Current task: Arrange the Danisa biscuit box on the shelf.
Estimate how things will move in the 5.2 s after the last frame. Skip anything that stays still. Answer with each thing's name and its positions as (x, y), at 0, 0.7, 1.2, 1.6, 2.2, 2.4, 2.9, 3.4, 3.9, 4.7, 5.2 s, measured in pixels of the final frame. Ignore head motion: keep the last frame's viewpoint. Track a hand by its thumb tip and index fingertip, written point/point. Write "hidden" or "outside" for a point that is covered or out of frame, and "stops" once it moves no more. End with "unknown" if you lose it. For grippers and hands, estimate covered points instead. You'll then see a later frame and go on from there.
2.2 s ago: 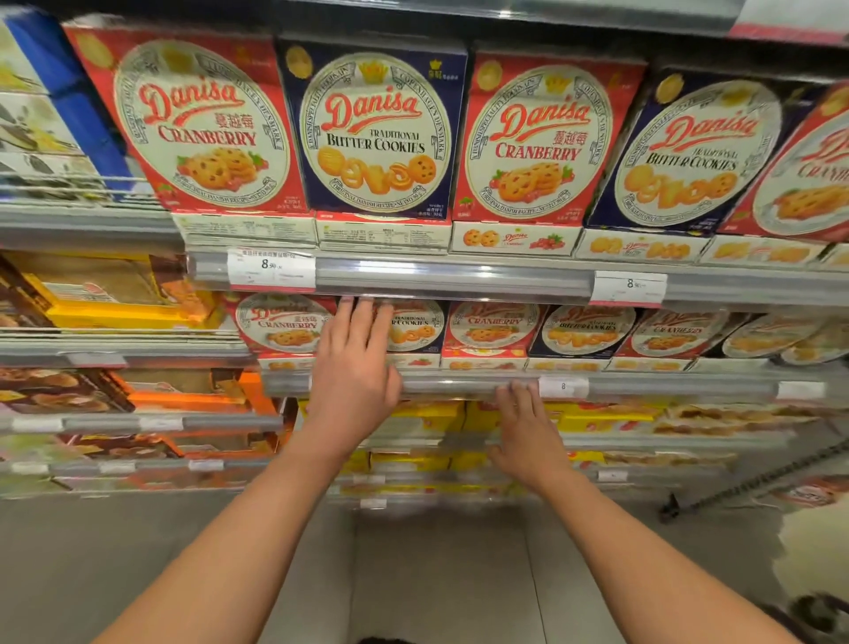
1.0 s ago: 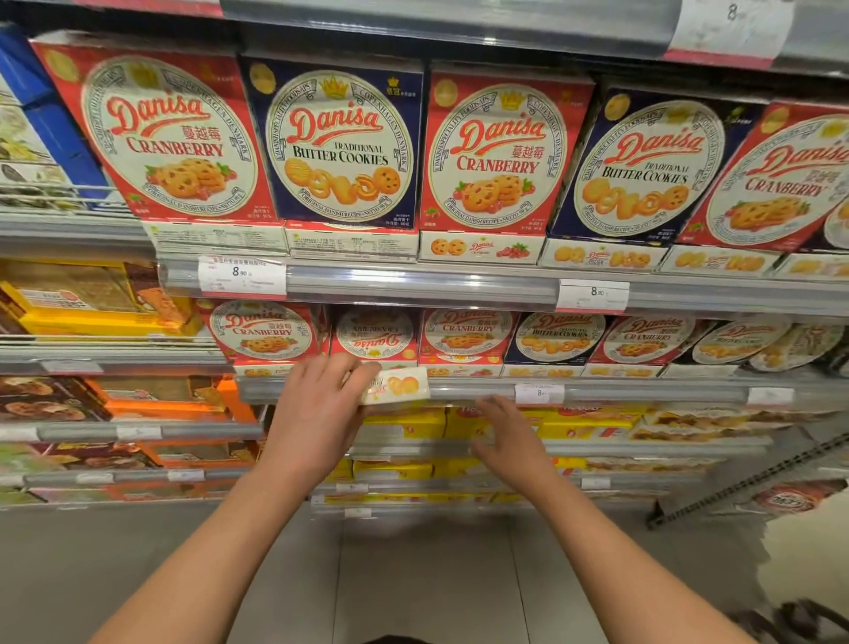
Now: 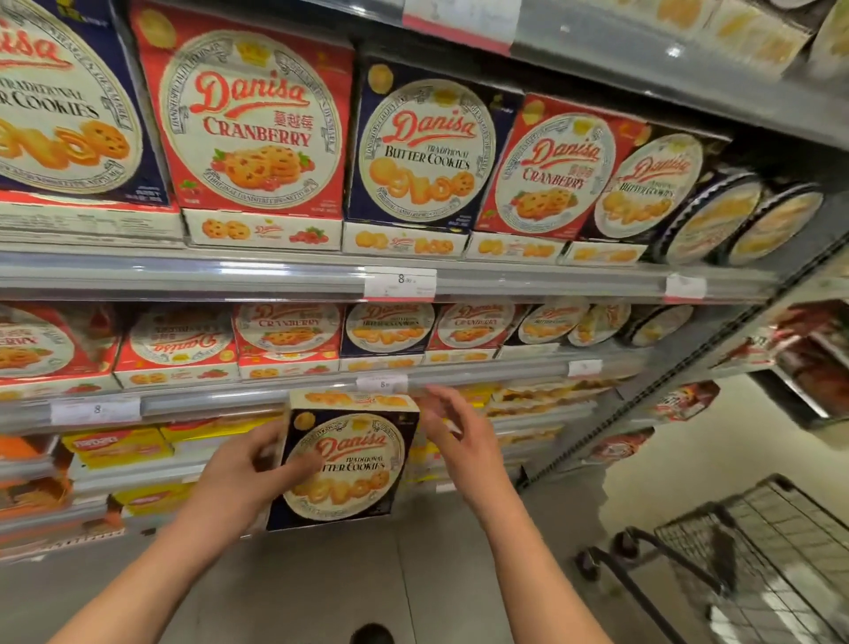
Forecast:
blue Danisa butter cookies box: (345, 463) (408, 442) (383, 449) (351, 478) (227, 517) (154, 520) (103, 487) (136, 356) (127, 344) (144, 337) (140, 338)
red Danisa cranberry cookies box: (474, 324) (475, 328) (495, 363) (407, 400) (240, 405) (155, 412) (19, 492) (22, 518) (26, 545) (27, 543) (36, 543)
left hand: (327, 455)/(321, 429) (390, 439)/(377, 417) (361, 446)/(353, 420) (326, 470)/(334, 432) (196, 482)/(213, 447) (123, 490)/(139, 465) outside/(14, 483) outside outside outside outside
right hand: (417, 413)/(419, 389) (494, 337)/(500, 309) (527, 382)/(518, 347) (416, 421)/(410, 394) (270, 408)/(268, 391) (193, 425)/(202, 412) (149, 440)/(121, 407) (186, 357)/(168, 318) (177, 351)/(155, 311) (193, 335)/(197, 318) (186, 330)/(189, 313)

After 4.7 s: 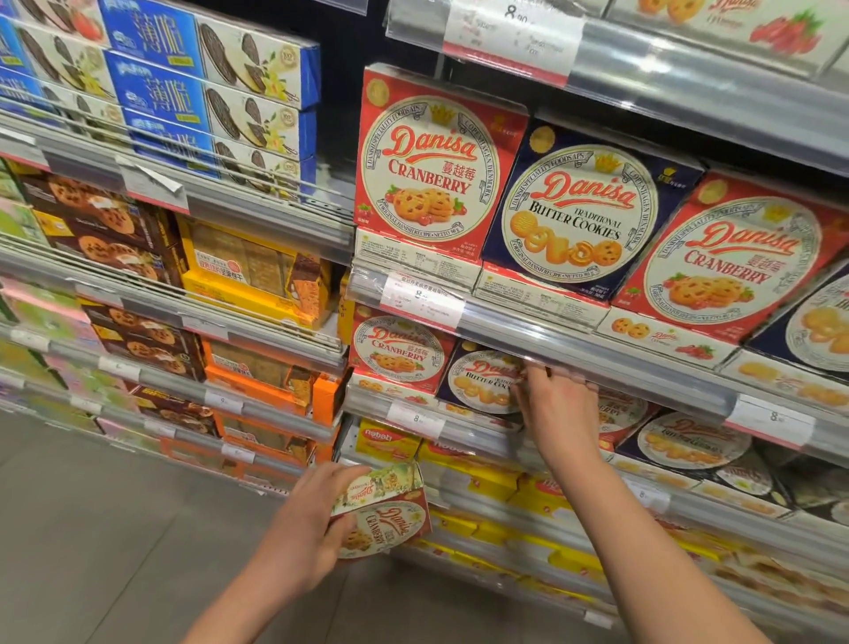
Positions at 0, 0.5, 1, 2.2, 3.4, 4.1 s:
blue Danisa butter cookies box: (488, 381) (489, 382) (494, 399) (402, 582) (410, 537) (431, 503)
red Danisa cranberry cookies box: (381, 514) (388, 518) (392, 524) (418, 498) (445, 482) (500, 396)
left hand: (356, 513)/(372, 462) (361, 515)/(377, 471) (362, 536)/(370, 485) (380, 506)/(382, 504) (390, 541)/(384, 513) (424, 522)/(425, 467)
right hand: (525, 392)/(535, 381) (523, 387)/(534, 376) (537, 424)/(540, 389) (443, 471)/(454, 463) (493, 494)/(487, 442) (547, 425)/(555, 383)

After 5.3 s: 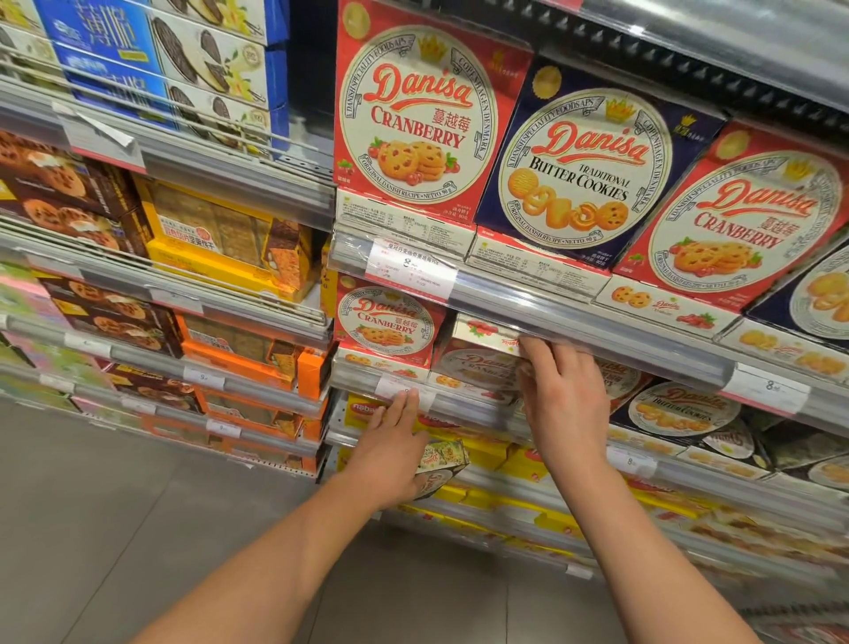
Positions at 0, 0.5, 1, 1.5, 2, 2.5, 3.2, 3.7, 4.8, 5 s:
blue Danisa butter cookies box: (435, 467) (430, 465) (427, 464) (431, 458) (431, 460) (433, 461) (483, 491) (690, 544) outside outside
left hand: (425, 474)/(421, 439) (424, 469)/(418, 433) (423, 467)/(417, 434) (425, 463)/(417, 431) (428, 463)/(418, 433) (428, 469)/(416, 450) (474, 499)/(475, 457) (661, 540)/(663, 502) (706, 463)/(708, 414) (713, 463)/(714, 415)
right hand: (533, 372)/(530, 342) (539, 373)/(539, 350) (519, 354)/(541, 363) (588, 381)/(613, 391) (602, 365)/(617, 380) (601, 365)/(617, 380) (623, 483)/(614, 456) (715, 547)/(709, 512) (848, 529)/outside (848, 517)/outside

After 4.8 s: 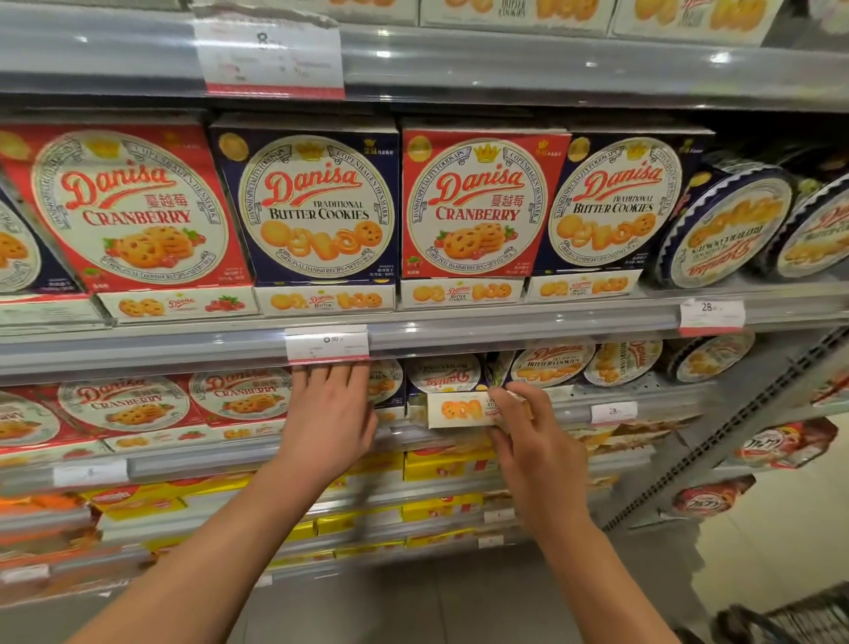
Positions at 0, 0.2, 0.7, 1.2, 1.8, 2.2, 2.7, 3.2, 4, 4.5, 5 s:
blue Danisa butter cookies box: (474, 408) (465, 395) (451, 379) (446, 381) (444, 378) stops
left hand: (364, 424)/(354, 376) (368, 422)/(359, 375) (371, 420)/(362, 367) (372, 424)/(363, 367) (372, 429)/(363, 374) (373, 430)/(364, 373) (373, 423)/(361, 371) (366, 422)/(357, 371) (363, 421)/(351, 349) (354, 404)/(349, 347) (356, 404)/(350, 344)
right hand: (490, 433)/(495, 396) (484, 422)/(491, 385) (470, 397)/(481, 363) (453, 380)/(475, 364) (453, 363)/(472, 365) (456, 360)/(470, 370) (458, 360)/(465, 382) (450, 363)/(468, 374) (490, 348)/(476, 322) (485, 217)/(509, 138) (488, 208)/(523, 147)

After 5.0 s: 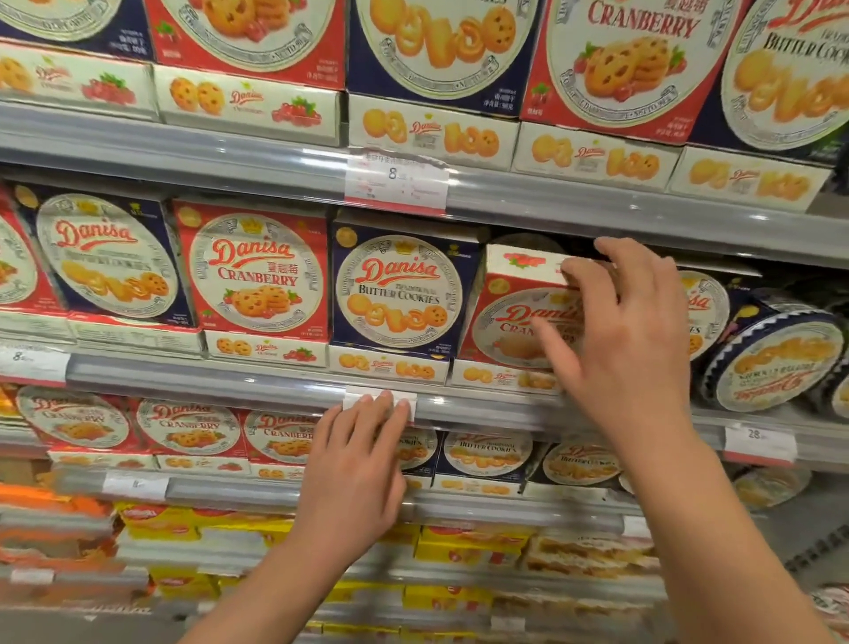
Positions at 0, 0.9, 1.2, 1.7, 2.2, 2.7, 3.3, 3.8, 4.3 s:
red Danisa cranberry cookies box: (533, 312) (371, 487) (249, 469) (118, 447) (123, 452) (79, 464) (104, 474) (68, 480) (21, 260)
blue Danisa butter cookies box: (106, 256) (106, 256) (106, 256) (106, 256) (115, 256) (76, 266) (79, 357) (36, 382) (54, 446)
left hand: (394, 467)/(399, 409) (315, 430)/(314, 362) (201, 475)/(208, 445) (33, 455)/(72, 394) (14, 445)/(94, 396) outside/(33, 397) outside/(46, 410) outside/(48, 419) outside/(9, 427)
right hand: (546, 313)/(583, 268) (354, 444)/(390, 411) (197, 435)/(231, 391) (97, 278)/(125, 220) (120, 261)/(129, 194) (88, 271)/(72, 240) (90, 360)/(83, 339) outside outside

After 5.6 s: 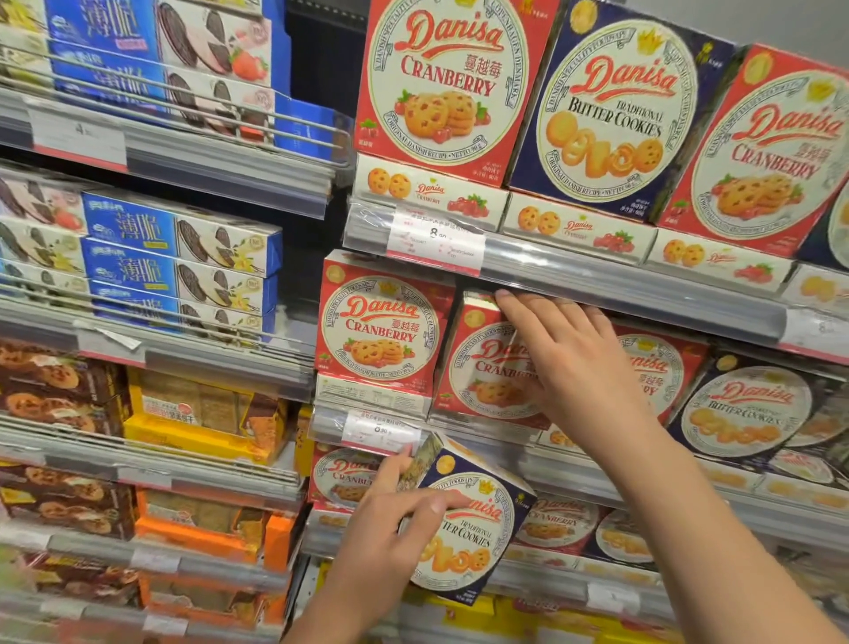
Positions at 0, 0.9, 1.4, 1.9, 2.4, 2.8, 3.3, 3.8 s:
blue Danisa butter cookies box: (462, 524) (483, 520) (620, 560) outside outside outside outside outside
left hand: (450, 497)/(481, 494) (447, 484)/(481, 489) (600, 526)/(629, 533) (808, 602)/(815, 604) (725, 587)/(668, 508) (696, 597)/(673, 508) (697, 594)/(669, 518) (689, 587)/(666, 516)
right hand: (522, 379)/(509, 293) (527, 358)/(526, 292) (629, 550)/(621, 489) outside outside outside outside outside

